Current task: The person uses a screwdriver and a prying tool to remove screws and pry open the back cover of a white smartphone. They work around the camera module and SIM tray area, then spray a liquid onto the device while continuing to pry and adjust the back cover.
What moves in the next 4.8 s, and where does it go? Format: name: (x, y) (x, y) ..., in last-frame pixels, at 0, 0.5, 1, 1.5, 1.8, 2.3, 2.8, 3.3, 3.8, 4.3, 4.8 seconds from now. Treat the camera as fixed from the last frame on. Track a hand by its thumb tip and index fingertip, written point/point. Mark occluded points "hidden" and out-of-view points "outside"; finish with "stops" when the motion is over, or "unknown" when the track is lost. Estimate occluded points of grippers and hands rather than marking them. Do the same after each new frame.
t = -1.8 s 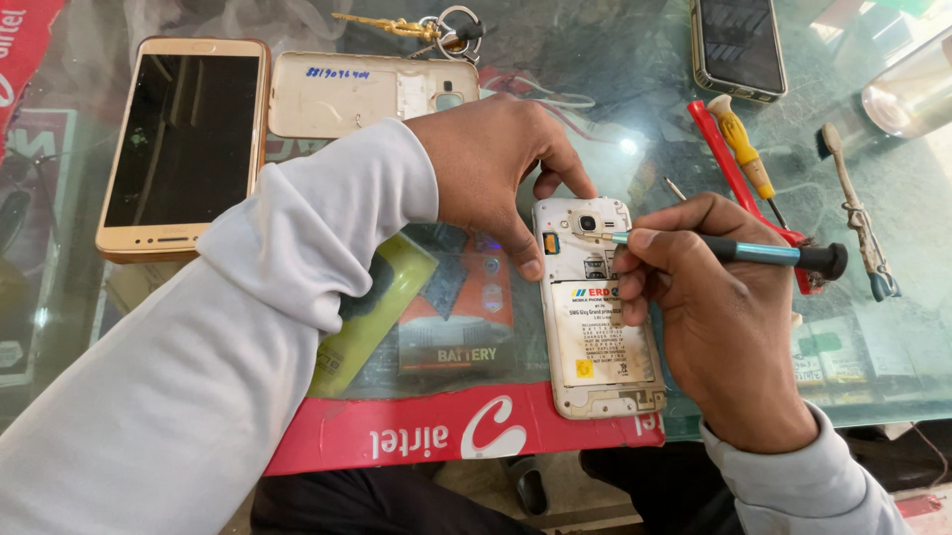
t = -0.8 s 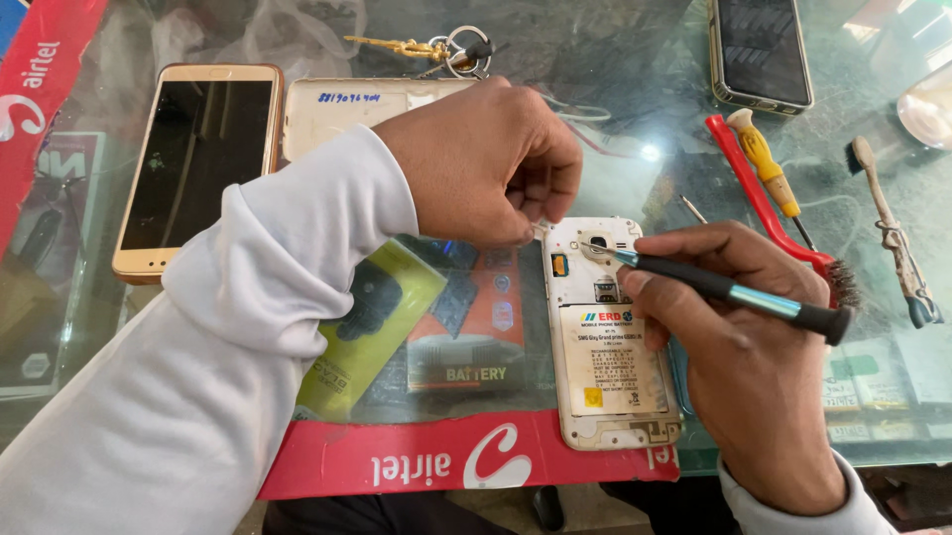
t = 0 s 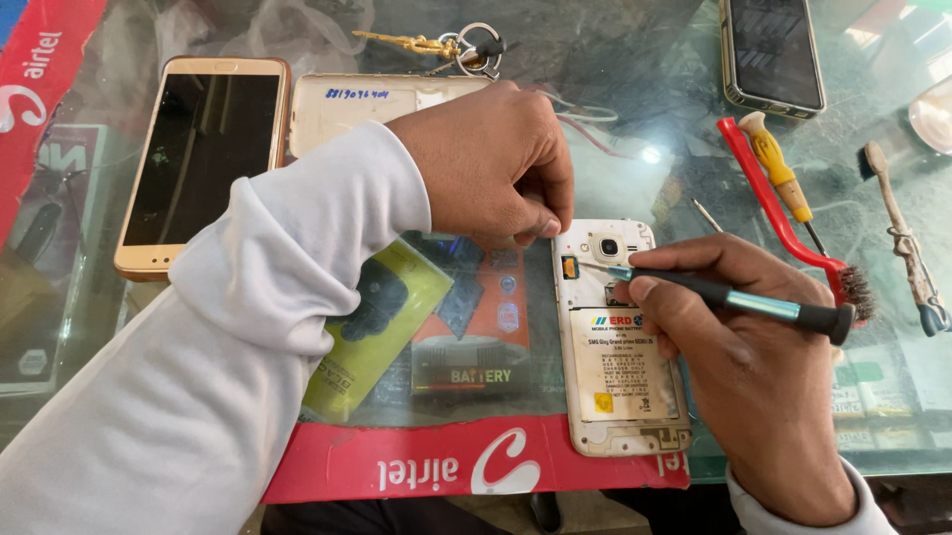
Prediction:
teal and black precision screwdriver: (717, 294) (717, 300) (713, 285) (712, 272) (710, 282) (721, 280) (717, 277) (697, 285) (697, 288) (720, 279) (722, 277)
left hand: (545, 226)/(553, 230) (529, 222)/(571, 230) (536, 227)/(569, 228) (536, 232)/(564, 228) (534, 229)/(566, 227) (526, 240)/(561, 261) (524, 243)/(558, 258) (517, 242)/(551, 256) (520, 243)/(551, 258) (518, 239)/(552, 254) (517, 244)/(559, 263)
right hand: (652, 284)/(637, 268) (653, 291)/(640, 276) (646, 280)/(636, 272) (646, 266)/(635, 253) (644, 275)/(635, 267) (660, 281)/(643, 268) (651, 277)/(648, 265) (631, 282)/(637, 270) (633, 283)/(638, 272) (662, 277)/(656, 263) (665, 279)/(662, 260)

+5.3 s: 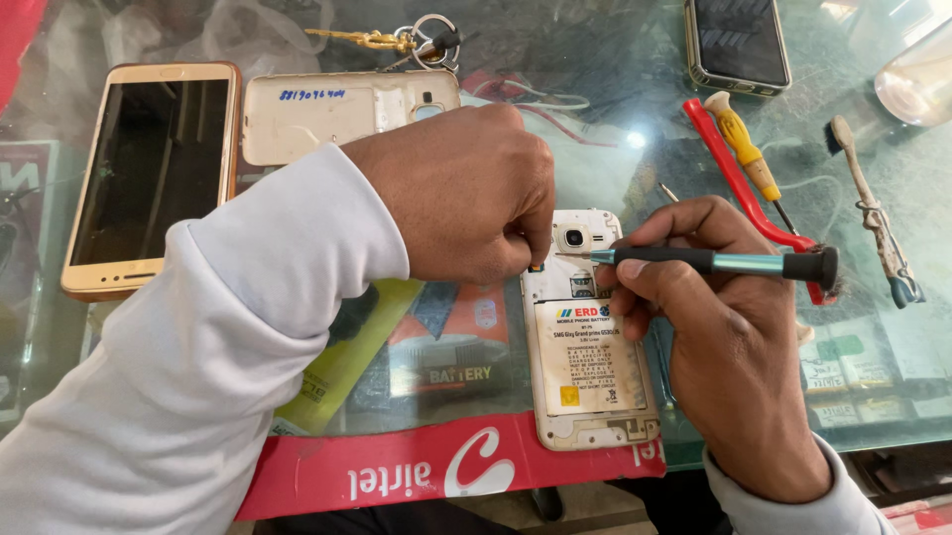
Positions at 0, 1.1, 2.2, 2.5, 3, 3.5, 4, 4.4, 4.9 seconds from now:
teal and black precision screwdriver: (699, 260) (725, 261) (832, 413) (820, 387) (836, 373) (869, 144) (695, 138) (670, 165) (668, 167)
small white plastic connector cover: hidden (399, 137) (374, 124) stops
left hand: (495, 245)/(512, 263) (385, 124)/(410, 111) (586, 160)/(607, 145) (595, 178)/(617, 168) (588, 200)/(608, 197) (572, 228)/(588, 218) (550, 233)/(561, 221) (558, 238)/(561, 226) (560, 237)/(567, 226)
right hand: (642, 268)/(640, 244) (662, 258)/(661, 235) (800, 357)/(806, 333) (774, 339)/(766, 325) (785, 331)/(814, 328) (793, 158)/(813, 128) (633, 188)/(645, 177) (609, 216)/(646, 208) (609, 221)/(645, 211)

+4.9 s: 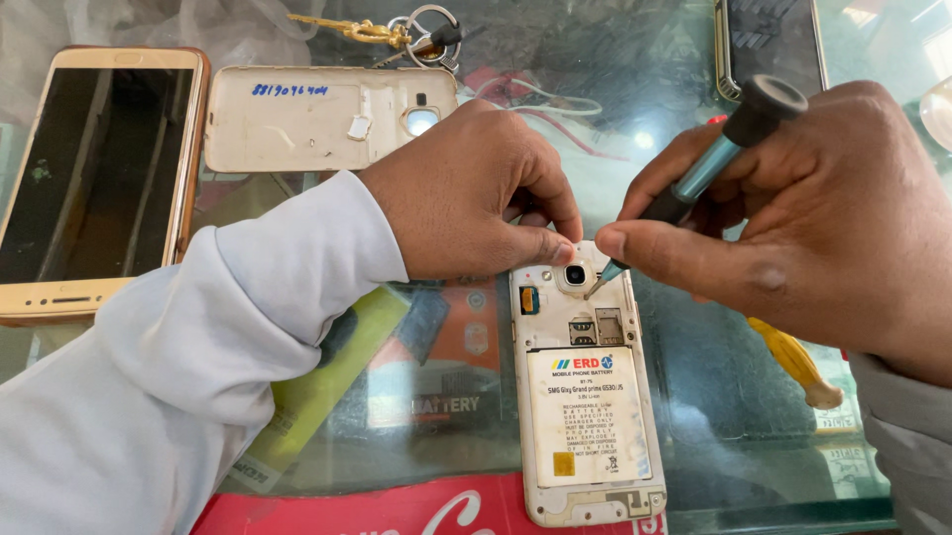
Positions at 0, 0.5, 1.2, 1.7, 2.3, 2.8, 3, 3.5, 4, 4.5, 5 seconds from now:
teal and black precision screwdriver: (686, 189) (689, 189) (703, 242) (694, 210) (760, 222) (714, 244) (695, 243) (740, 205) (744, 200) (711, 202) (658, 263)
left hand: (562, 256)/(570, 244) (563, 255)/(568, 244) (562, 256)/(567, 242) (576, 246)/(580, 233) (588, 236)/(584, 224) (591, 234)/(587, 222) (591, 231)/(589, 222) (596, 233)/(592, 224) (600, 234)/(596, 225) (594, 235)/(591, 222) (602, 245)/(594, 235)
right hand: (616, 244)/(656, 233) (610, 232)/(654, 229) (637, 299)/(615, 273) (635, 258)/(636, 204) (740, 249)/(737, 226) (744, 229)/(772, 242) (712, 242)/(742, 231) (717, 259)/(732, 241) (710, 257)/(730, 235) (671, 246)/(737, 244) (704, 268)/(768, 259)

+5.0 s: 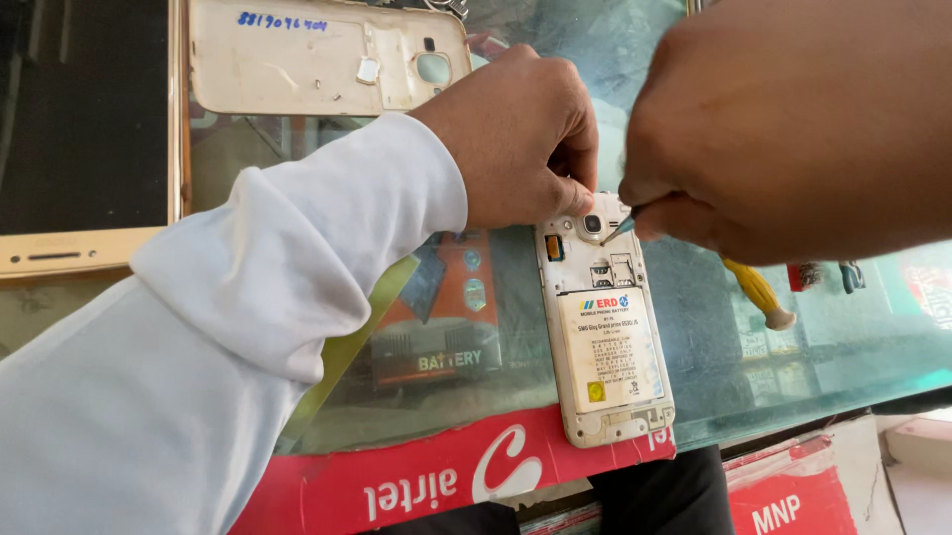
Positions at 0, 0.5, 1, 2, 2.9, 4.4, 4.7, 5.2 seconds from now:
teal and black precision screwdriver: (631, 220) (641, 232) (634, 235) (728, 202) (754, 256) stops
yellow screwdriver with long silver shaft: (747, 279) (747, 279) (747, 279) (747, 279) (753, 247) (624, 232) (684, 203) (663, 213)
left hand: (583, 203)/(574, 194) (591, 203)/(584, 193) (581, 201)/(579, 191) (569, 200)/(566, 190) (566, 196)/(567, 188) (589, 193)/(581, 183) (598, 187)/(587, 182) (594, 187)/(580, 181)
right hand: (673, 222)/(725, 213) (666, 233)/(773, 247) (719, 230)/(712, 209) (714, 214)/(723, 180) (677, 247)/(676, 220) (775, 211)/(776, 202) (703, 218)/(767, 188) (698, 217)/(732, 189)

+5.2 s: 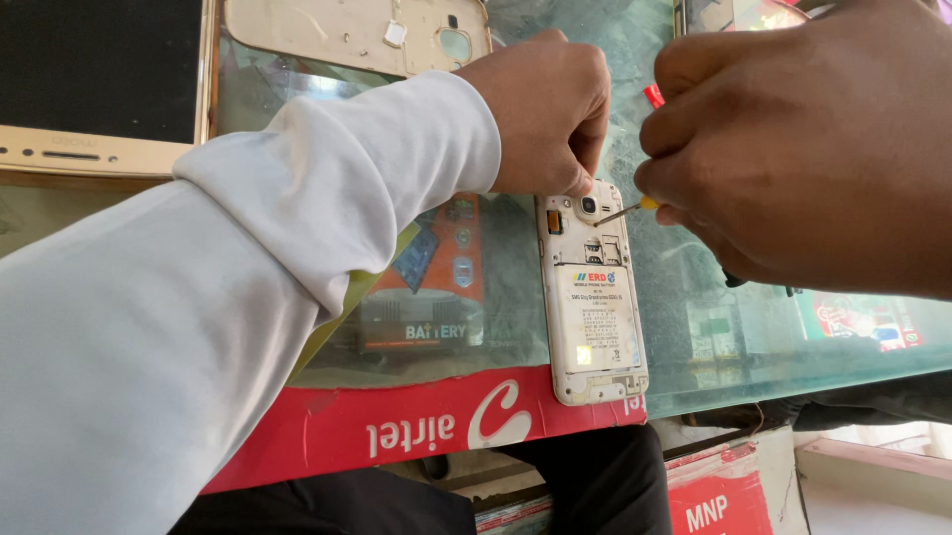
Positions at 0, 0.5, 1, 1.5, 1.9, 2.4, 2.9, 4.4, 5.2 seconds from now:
yellow screwdriver with long silver shaft: (653, 202) (691, 181) (686, 189) (691, 181) (691, 180) (679, 192) (615, 195) (656, 170) (680, 288)
left hand: (579, 186)/(566, 179) (577, 186)/(565, 178) (589, 184)/(608, 153) (579, 187)/(568, 178) (579, 186)/(569, 177) (579, 186)/(566, 179) (541, 179)/(549, 173) (543, 183)/(544, 172) (553, 220)/(557, 223)
right hand: (671, 220)/(702, 198) (677, 191)/(679, 173) (676, 191)/(672, 134) (631, 205)/(621, 75) (608, 219)/(618, 70) (675, 189)/(702, 114) (675, 178)/(674, 138) (630, 198)/(628, 128) (682, 302)/(702, 290)

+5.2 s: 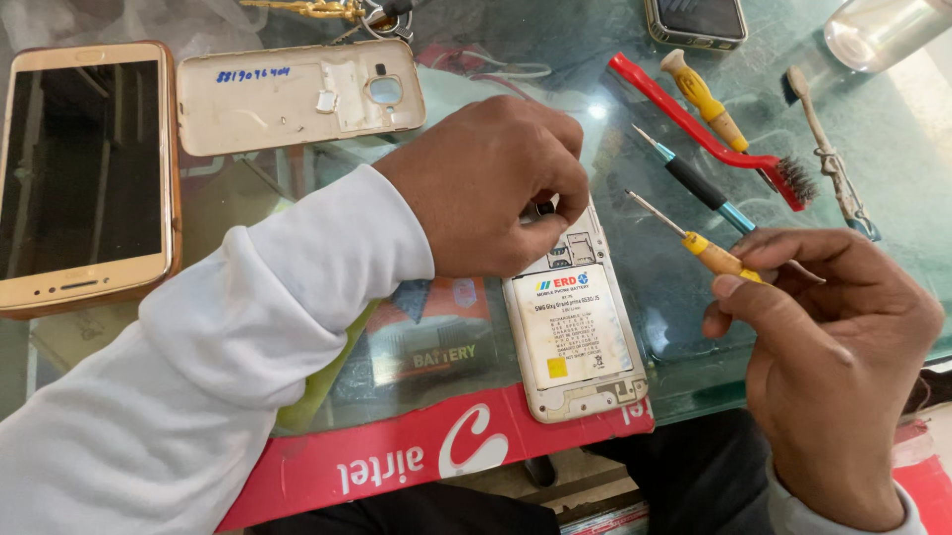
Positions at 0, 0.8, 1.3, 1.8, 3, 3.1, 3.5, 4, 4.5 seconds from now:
yellow screwdriver with long silver shaft: (718, 260) (744, 209) (698, 94) (664, 98) (637, 104) (637, 105) (678, 136) (641, 146) (687, 144)
left hand: (553, 221)/(560, 222) (540, 190)/(548, 173) (538, 196)/(559, 171) (532, 197)/(546, 175) stops
right hand: (726, 276)/(747, 258) (776, 197)/(834, 142) (723, 105)/outside (675, 120)/outside (635, 117)/(702, 35) (629, 109)/(687, 32) (616, 161)/(604, 107) (585, 206)/(574, 102) (603, 191)/(618, 106)

